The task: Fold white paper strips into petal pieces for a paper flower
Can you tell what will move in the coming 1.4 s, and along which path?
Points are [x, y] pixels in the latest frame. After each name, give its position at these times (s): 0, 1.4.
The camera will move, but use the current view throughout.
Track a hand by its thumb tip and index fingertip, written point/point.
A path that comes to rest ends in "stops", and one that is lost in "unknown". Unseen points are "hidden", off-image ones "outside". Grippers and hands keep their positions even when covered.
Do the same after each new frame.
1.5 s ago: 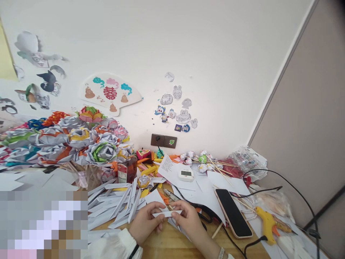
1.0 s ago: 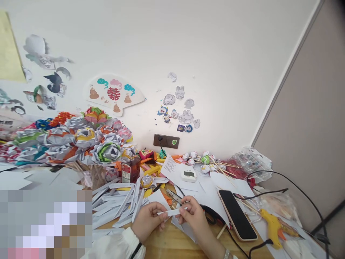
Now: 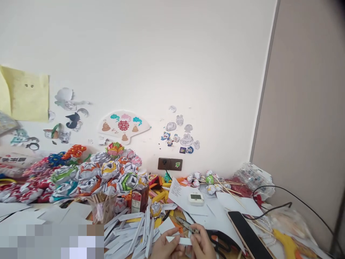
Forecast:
right hand: [192, 233]/[190, 227] [182, 249]/[176, 234]

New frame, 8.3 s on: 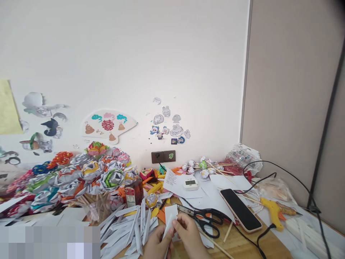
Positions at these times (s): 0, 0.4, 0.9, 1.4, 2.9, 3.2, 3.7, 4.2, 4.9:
white paper strip: [169, 227] [170, 228] [171, 229] [171, 229] [178, 225] [179, 225] [181, 228] [181, 231] [165, 218]
left hand: [174, 225]/[172, 237] [175, 226]/[172, 238] [176, 227]/[174, 238] [173, 224]/[173, 237] [173, 226]/[172, 235] [172, 227]/[174, 237] [177, 231]/[175, 241] [179, 230]/[177, 241] [170, 222]/[172, 229]
right hand: [174, 220]/[175, 226] [173, 221]/[174, 227] [175, 218]/[177, 228] [174, 218]/[176, 229] [186, 207]/[187, 218] [178, 214]/[177, 218] [182, 212]/[181, 223] [185, 208]/[185, 219] [172, 221]/[177, 233]

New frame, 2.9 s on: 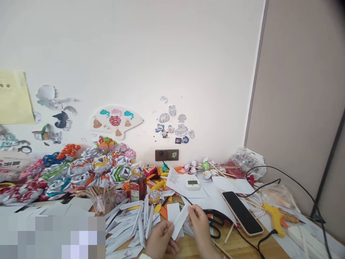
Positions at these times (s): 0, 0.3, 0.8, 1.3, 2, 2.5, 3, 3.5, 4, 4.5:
white paper strip: [180, 222] [181, 222] [183, 225] [183, 228] [168, 215] [166, 218] [172, 215] stops
left hand: [175, 223]/[174, 231] [175, 224]/[175, 234] [179, 228]/[176, 237] [181, 228]/[178, 238] [173, 219]/[175, 226] unknown
right hand: [189, 206]/[190, 217] [180, 212]/[179, 215] [185, 211]/[183, 221] [188, 206]/[187, 217] [175, 218]/[179, 230] [169, 234]/[170, 236] [169, 232]/[173, 234] [171, 233]/[173, 232] [174, 224]/[175, 229] [176, 224]/[178, 229]

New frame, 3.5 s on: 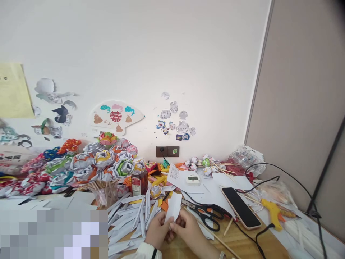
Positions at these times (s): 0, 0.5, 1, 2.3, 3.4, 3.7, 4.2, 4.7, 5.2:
white paper strip: [174, 209] [173, 209] [174, 209] [173, 210] [172, 232] [172, 231] [180, 232] [180, 235] [170, 237]
left hand: [176, 214]/[172, 220] [175, 214]/[173, 219] [179, 220]/[175, 219] [179, 221]/[175, 218] [170, 208]/[173, 216] [175, 216]/[172, 220] [175, 214]/[174, 223] [175, 215]/[172, 221] [171, 210]/[167, 219]
right hand: [172, 226]/[174, 224] [175, 217]/[175, 221] [177, 217]/[178, 222] [177, 212]/[180, 225] [182, 212]/[176, 213] [180, 211]/[179, 208] [179, 214]/[175, 213] [179, 216]/[172, 211] [179, 220]/[171, 218]

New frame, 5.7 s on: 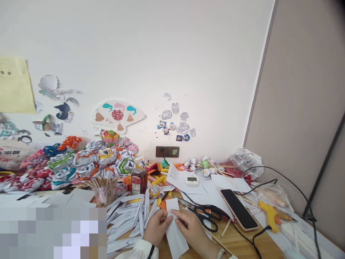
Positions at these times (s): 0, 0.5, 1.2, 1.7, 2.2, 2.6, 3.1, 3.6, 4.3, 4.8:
white paper strip: [176, 236] [177, 236] [177, 239] [179, 239] [176, 232] [172, 209] [180, 227] [175, 228] [174, 231] [173, 233]
left hand: [174, 215]/[170, 220] [171, 211]/[168, 220] [174, 215]/[171, 224] [176, 219]/[172, 222] [172, 213]/[167, 222] [168, 208]/[162, 213] [177, 219]/[172, 225] [174, 217]/[172, 216] [171, 211]/[171, 215] [170, 210]/[170, 218]
right hand: [176, 220]/[170, 211] [179, 218]/[171, 217] [176, 217]/[177, 227] [178, 216]/[179, 227] [177, 216]/[178, 225] [181, 206]/[180, 208] [183, 206]/[179, 206] [179, 212]/[177, 203] [179, 218]/[169, 213] [178, 221]/[168, 219]

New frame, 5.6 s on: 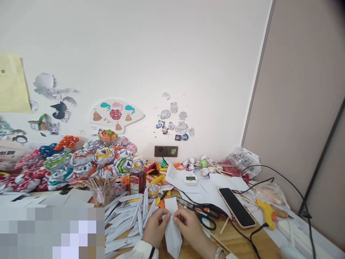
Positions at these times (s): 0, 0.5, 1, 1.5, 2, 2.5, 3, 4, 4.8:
white paper strip: [173, 237] [173, 237] [174, 234] [172, 219] [170, 202] [172, 205] [173, 207] [174, 215] [173, 215]
left hand: [170, 213]/[171, 217] [170, 214]/[171, 220] [169, 215]/[170, 223] [166, 213]/[168, 220] [168, 209]/[164, 214] [173, 214]/[169, 219] [175, 219]/[173, 220] [168, 212]/[168, 220] [167, 207]/[168, 210]
right hand: [175, 218]/[173, 222] [175, 218]/[174, 222] [176, 216]/[176, 221] [178, 215]/[176, 219] [174, 220]/[171, 220] [175, 215]/[175, 217] [177, 218]/[175, 216] [183, 204]/[181, 208] [180, 207]/[178, 209]

